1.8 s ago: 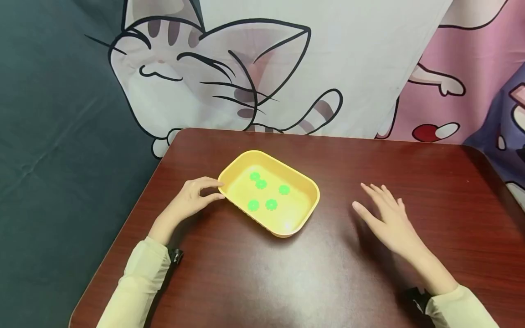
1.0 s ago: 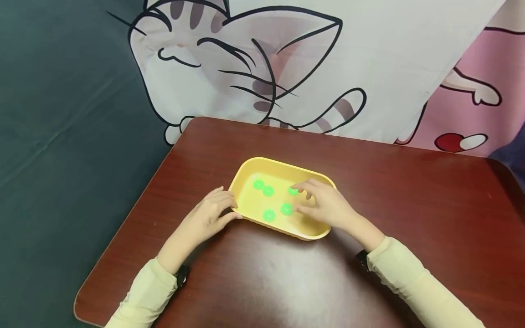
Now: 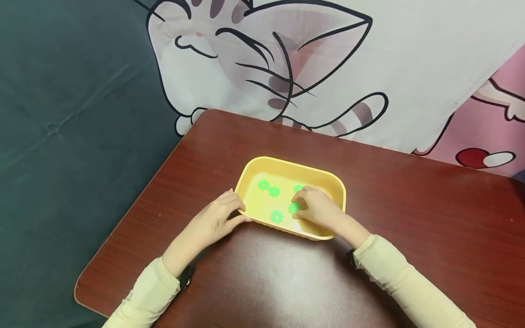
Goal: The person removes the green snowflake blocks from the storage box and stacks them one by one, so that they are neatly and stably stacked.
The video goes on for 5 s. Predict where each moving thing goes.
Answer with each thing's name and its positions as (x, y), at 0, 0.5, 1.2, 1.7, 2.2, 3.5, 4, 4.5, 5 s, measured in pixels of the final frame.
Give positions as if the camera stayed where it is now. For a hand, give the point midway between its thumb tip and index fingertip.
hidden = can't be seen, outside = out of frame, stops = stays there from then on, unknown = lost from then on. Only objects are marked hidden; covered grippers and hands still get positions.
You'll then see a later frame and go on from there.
green snowflake block: (294, 209) (294, 208) (292, 208) (307, 197) (375, 206) (372, 222) stops
right hand: (293, 211) (293, 210) (292, 211) (310, 199) (375, 210) (372, 227) (373, 226) (372, 215) (339, 190)

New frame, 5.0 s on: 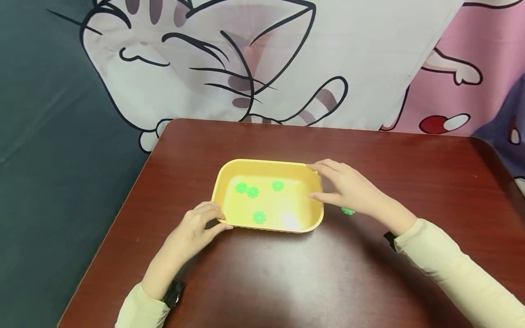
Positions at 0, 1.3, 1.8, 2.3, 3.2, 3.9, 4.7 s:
green snowflake block: (259, 217) (259, 217) (260, 217) (260, 218) (261, 220) (276, 192) (328, 181)
right hand: (309, 183) (256, 220) (256, 220) (256, 222) (257, 225) (274, 195) (326, 184)

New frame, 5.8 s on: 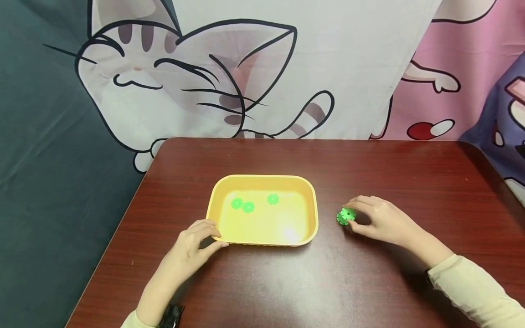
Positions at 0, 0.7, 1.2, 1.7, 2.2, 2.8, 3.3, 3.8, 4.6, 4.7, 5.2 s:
right hand: (348, 217) (344, 220) (343, 219) (343, 220) (341, 219) (338, 208) (304, 186) (270, 199) (267, 206) stops

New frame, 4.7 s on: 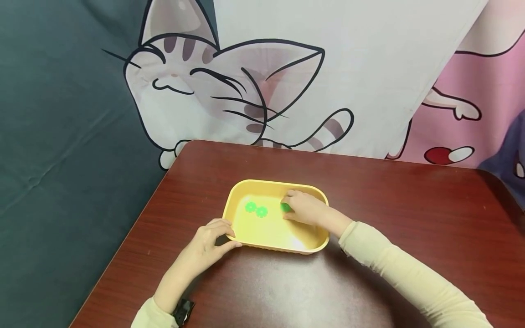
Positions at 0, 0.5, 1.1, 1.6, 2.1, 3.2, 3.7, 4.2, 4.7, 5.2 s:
green snowflake block: (286, 207) (286, 210) (285, 212) (284, 213) (286, 214) (337, 208) (356, 220) (355, 226) stops
right hand: (282, 212) (283, 213) (283, 214) (281, 216) (285, 218) (336, 211) (356, 224) (356, 232) stops

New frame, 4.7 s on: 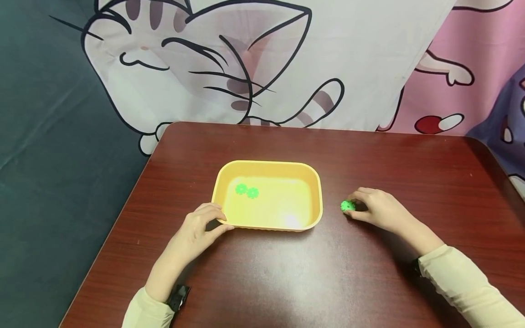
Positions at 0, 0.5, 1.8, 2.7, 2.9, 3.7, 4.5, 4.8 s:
right hand: (348, 210) (347, 209) (317, 166) (238, 185) (235, 191) stops

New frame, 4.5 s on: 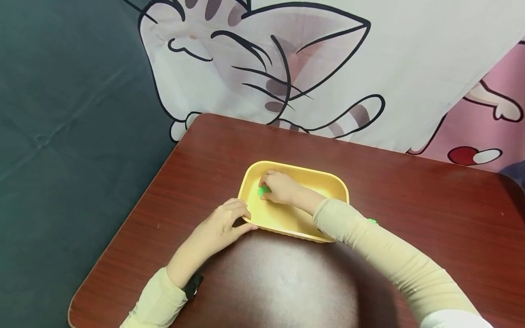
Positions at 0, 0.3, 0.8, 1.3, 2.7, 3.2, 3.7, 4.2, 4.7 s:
green snowflake block: (264, 190) (264, 190) (262, 193) (266, 190) (378, 210) (380, 220) stops
right hand: (260, 193) (260, 192) (260, 197) (263, 193) (377, 215) (379, 223) stops

